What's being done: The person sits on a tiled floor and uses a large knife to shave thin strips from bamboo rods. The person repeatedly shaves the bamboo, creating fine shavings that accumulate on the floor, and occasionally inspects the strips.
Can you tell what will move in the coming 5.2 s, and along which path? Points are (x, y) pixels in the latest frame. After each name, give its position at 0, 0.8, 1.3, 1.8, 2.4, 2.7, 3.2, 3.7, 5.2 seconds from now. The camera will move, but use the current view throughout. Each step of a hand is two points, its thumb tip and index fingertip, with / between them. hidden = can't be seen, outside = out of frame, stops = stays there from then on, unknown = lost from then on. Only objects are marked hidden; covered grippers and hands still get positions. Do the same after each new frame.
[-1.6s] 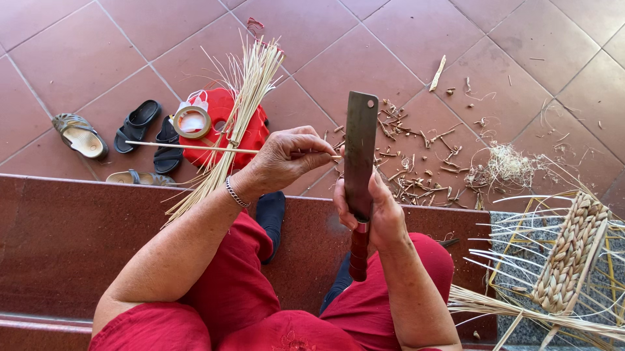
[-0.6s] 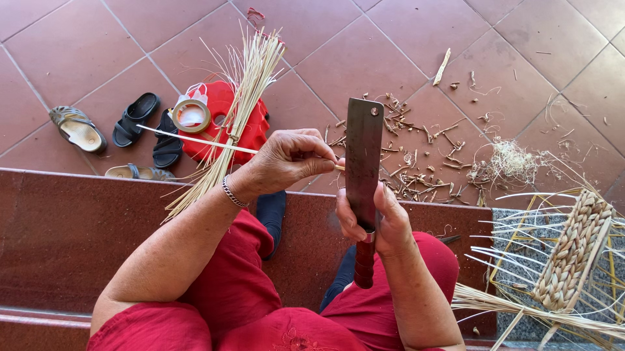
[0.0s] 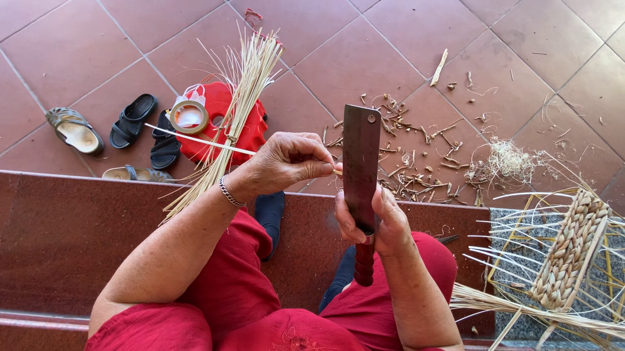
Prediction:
large cleaver knife with red-brown handle: (360, 189) (356, 186) (381, 187) (373, 188) (388, 184) (362, 188) (367, 186) (362, 159) (541, 180)
long thin split bamboo strip: (242, 151) (247, 155) (252, 155) (270, 167) (270, 166) (289, 170) (324, 173) (373, 141) (299, 121)
left hand: (330, 171)/(335, 169) (332, 177)/(335, 174) (330, 180)/(332, 174) (338, 187)/(344, 178) (331, 181)/(332, 176) (340, 187)/(342, 180) (333, 179)/(335, 173) (337, 164)/(338, 183) (224, 147)/(227, 141)
right hand: (385, 190)/(338, 165) (376, 198)/(341, 173) (403, 197)/(349, 164) (393, 204)/(339, 176) (410, 198)/(348, 169) (387, 202)/(340, 174) (393, 193)/(340, 164) (361, 183)/(374, 147) (534, 170)/(563, 179)

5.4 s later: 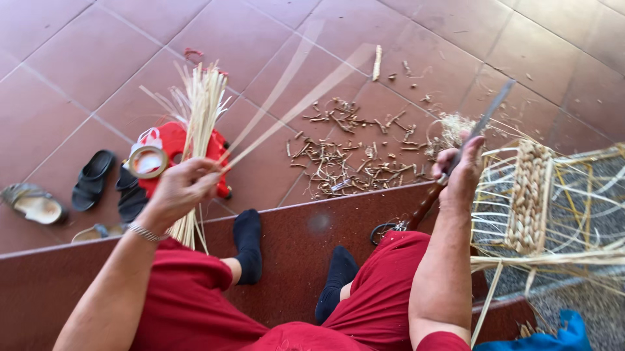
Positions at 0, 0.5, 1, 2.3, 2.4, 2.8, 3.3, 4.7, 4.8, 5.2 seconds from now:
large cleaver knife with red-brown handle: (463, 154) (316, 188) (310, 189) (345, 171) (317, 184) (337, 179) (379, 166) (299, 190) (307, 189) (365, 168)
long thin split bamboo strip: (269, 127) (342, 106) (401, 109) (348, 144) (314, 162) (284, 173) (247, 177) (281, 172) (278, 171) (246, 174)
left hand: (217, 177)/(220, 172) (275, 177)/(280, 177) (280, 185)/(287, 179) (250, 189)/(256, 173) (269, 187)/(272, 174) (265, 185)/(266, 179) (227, 185)/(231, 179) (269, 179)/(271, 173) (267, 179)/(267, 173) (239, 181)/(242, 175)
right hand: (478, 142)/(462, 134) (322, 176)/(314, 155) (313, 182)/(299, 160) (350, 162)/(340, 141) (325, 175)/(315, 155) (338, 169)/(326, 148) (388, 155)/(382, 134) (303, 181)/(290, 157) (311, 178)/(299, 155) (371, 156)/(362, 130)

